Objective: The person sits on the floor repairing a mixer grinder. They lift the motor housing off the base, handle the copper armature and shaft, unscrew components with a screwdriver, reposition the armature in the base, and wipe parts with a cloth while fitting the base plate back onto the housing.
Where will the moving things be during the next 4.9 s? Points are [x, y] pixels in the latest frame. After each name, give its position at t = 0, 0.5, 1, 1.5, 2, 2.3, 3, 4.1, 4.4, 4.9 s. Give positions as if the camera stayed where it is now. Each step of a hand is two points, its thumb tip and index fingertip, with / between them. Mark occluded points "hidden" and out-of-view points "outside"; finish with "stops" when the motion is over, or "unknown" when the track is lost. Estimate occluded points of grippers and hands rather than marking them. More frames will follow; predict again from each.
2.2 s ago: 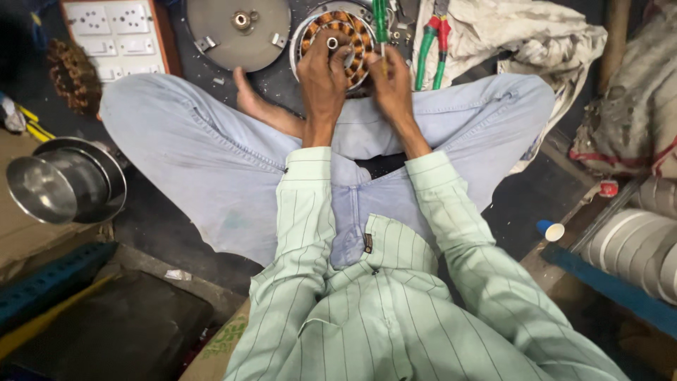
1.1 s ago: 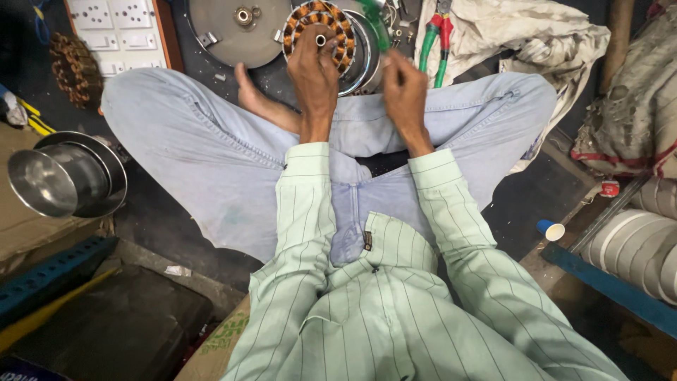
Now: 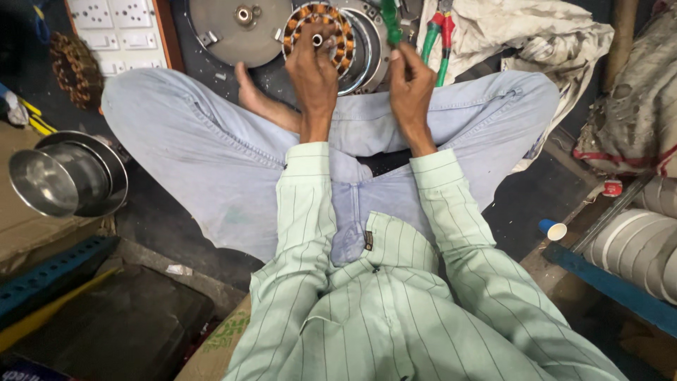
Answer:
copper-wound armature with shaft: [317, 39] [320, 41] [321, 40] [326, 41] [331, 43] [332, 43] [356, 58] [317, 41] [320, 39] [323, 41]
green-handled screwdriver: [392, 28] [375, 33] [367, 41] [393, 25] [392, 27] [393, 28] [385, 27] [368, 35] [368, 35] [381, 30]
left hand: [319, 45]/[323, 26] [320, 54]/[328, 22] [320, 54]/[329, 26] [324, 53]/[335, 23] [334, 53]/[340, 17] [332, 55]/[340, 18] [355, 58]/[365, 39] [319, 39]/[317, 22] [322, 42]/[319, 23] [325, 42]/[323, 23]
right hand: [389, 59]/[389, 50] [391, 62]/[391, 50] [386, 62]/[387, 53] [393, 54]/[394, 42] [393, 54]/[395, 44] [393, 56]/[395, 48] [381, 51]/[373, 47] [392, 62]/[389, 47] stops

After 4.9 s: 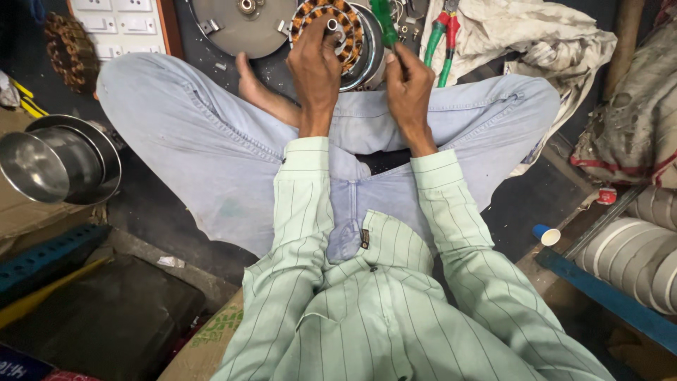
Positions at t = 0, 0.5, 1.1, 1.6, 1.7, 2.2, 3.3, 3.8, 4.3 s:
green-handled screwdriver: [386, 26] [373, 28] [398, 24] [380, 24] [385, 25] [392, 25] [374, 27] [372, 29] [394, 23]
left hand: [329, 36]/[327, 17] [328, 37]/[328, 17] [325, 40]/[330, 17] [325, 44]/[337, 17] [325, 43]/[336, 17] [324, 48]/[337, 18] [328, 46]/[343, 22] stops
right hand: [389, 59]/[389, 45] [385, 64]/[386, 50] [396, 51]/[399, 35] [390, 55]/[393, 40] [392, 55]/[394, 40] [397, 56]/[398, 40] [394, 53]/[396, 36] [393, 55]/[392, 42] [396, 51]/[397, 39]

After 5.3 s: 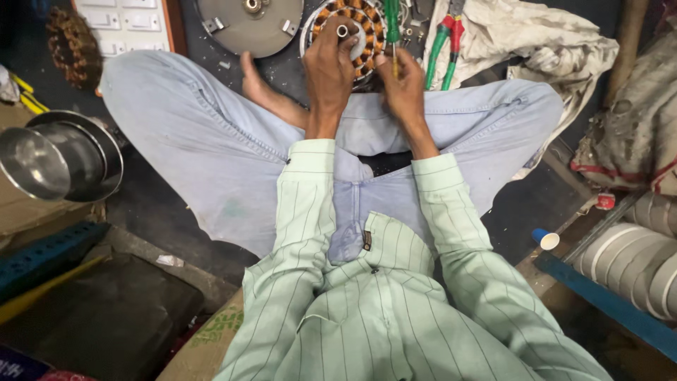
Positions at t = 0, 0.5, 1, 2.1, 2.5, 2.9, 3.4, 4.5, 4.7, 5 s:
copper-wound armature with shaft: [347, 39] [330, 36] [326, 36] [325, 36] [334, 34] [339, 31] [359, 40] [334, 38] stops
green-handled screwdriver: [392, 30] [389, 29] [369, 36] [369, 41] [381, 28] [398, 18] [404, 19] [380, 32] stops
left hand: [346, 37]/[348, 24] [328, 40]/[332, 24] [326, 37]/[328, 21] [323, 44]/[331, 16] [332, 44]/[343, 14] [333, 51]/[351, 21] [364, 45]/[363, 21] [330, 42]/[331, 24] stops
right hand: [382, 56]/[380, 53] [394, 61]/[394, 45] [389, 63]/[389, 52] [388, 60]/[389, 57] [392, 56]/[392, 53] [390, 43]/[385, 48] [384, 44]/[380, 47] [392, 61]/[397, 49] stops

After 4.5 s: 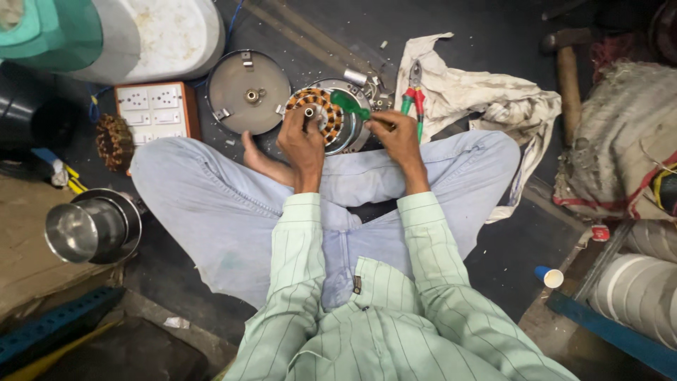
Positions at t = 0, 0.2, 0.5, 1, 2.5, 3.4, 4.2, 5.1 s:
copper-wound armature with shaft: [314, 115] [313, 117] [312, 116] [311, 112] [317, 116] [367, 123] [404, 112] [399, 110]
green-handled screwdriver: [354, 107] [354, 107] [354, 105] [353, 111] [367, 91] [420, 70] stops
blue and silver metal ring: [336, 121] [336, 121] [336, 121] [336, 121] [336, 121] [336, 121] [329, 116] [314, 113]
left hand: [312, 119]/[311, 105] [311, 120]/[310, 108] [312, 119]/[310, 105] [309, 122]/[313, 104] [315, 125]/[324, 106] [348, 122]/[343, 102] [323, 120]/[309, 101] [318, 122]/[284, 97]
right hand: [369, 128]/[371, 118] [369, 128]/[372, 118] [370, 125]/[375, 115] [377, 120]/[376, 108] [388, 112]/[388, 100] [414, 109]/[372, 97] [446, 102]/[411, 92] [448, 105]/[395, 84]

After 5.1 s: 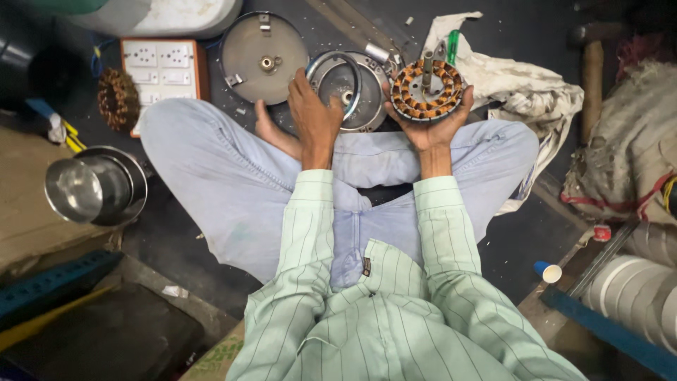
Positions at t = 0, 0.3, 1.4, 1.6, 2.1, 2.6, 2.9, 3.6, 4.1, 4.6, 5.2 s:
copper-wound armature with shaft: [426, 90] [413, 88] [348, 15] [358, 13] stops
blue and silver metal ring: [333, 87] [326, 93] [330, 98] [345, 100] [343, 90] [336, 84] [334, 67] [345, 76] [346, 70] [351, 70] [338, 67]
dirty white cloth: [510, 87] [510, 87] [510, 87] [510, 87] [510, 87] [513, 93] [500, 80] [473, 119] [461, 118] stops
left hand: [335, 98]/[302, 67] [343, 106]/[314, 75] [319, 102]/[287, 79] [330, 100]/[312, 83] [331, 86]/[320, 60] [343, 95]/[321, 64] [329, 86]/[320, 69] [326, 86]/[326, 80] [320, 93]/[322, 89] [327, 97]/[325, 93] [319, 79]/[320, 77]
right hand: [474, 90]/[420, 63] [430, 91]/[438, 64] outside/[355, 6] outside/[380, 13] [379, 90]/[375, 81] [473, 80]/[495, 59] [492, 67]/[499, 65] [372, 118]/[376, 108] [338, 110]/[342, 96] [346, 104]/[348, 93] [333, 131]/[335, 105]

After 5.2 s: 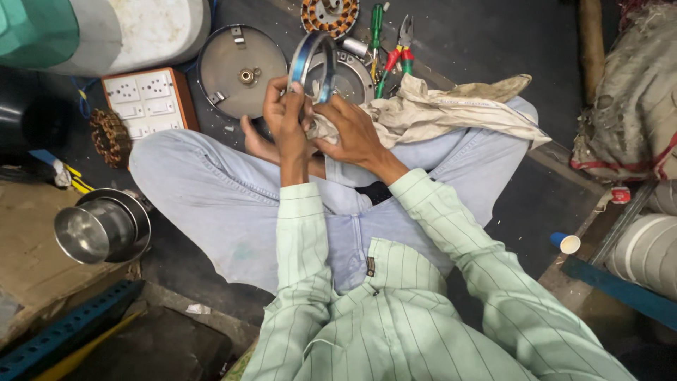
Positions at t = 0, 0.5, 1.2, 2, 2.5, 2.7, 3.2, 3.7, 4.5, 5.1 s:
blue and silver metal ring: [312, 72] [303, 83] [296, 77] [297, 93] [301, 88] [294, 91] [302, 99] [296, 99] [297, 90] [367, 80]
dirty white cloth: [439, 110] [439, 109] [436, 111] [437, 108] [443, 107] [440, 109] [447, 109] [438, 112] [548, 55] [525, 53]
left hand: [296, 86]/[298, 83] [278, 85]/[292, 80] [281, 86]/[305, 77] [251, 86]/[282, 81] [255, 92]/[284, 100] [243, 88]/[269, 101] [250, 85]/[273, 87] [247, 98]/[261, 102] [248, 92]/[266, 100] [311, 88]/[322, 88]
right hand: [321, 134]/[319, 108] [326, 122]/[318, 108] [318, 131]/[320, 111] [334, 115]/[326, 105] [333, 115]/[324, 103] [328, 128]/[320, 119] [332, 129]/[342, 92] [330, 119]/[330, 111] [578, 11]/outside [394, 62]/[389, 55]

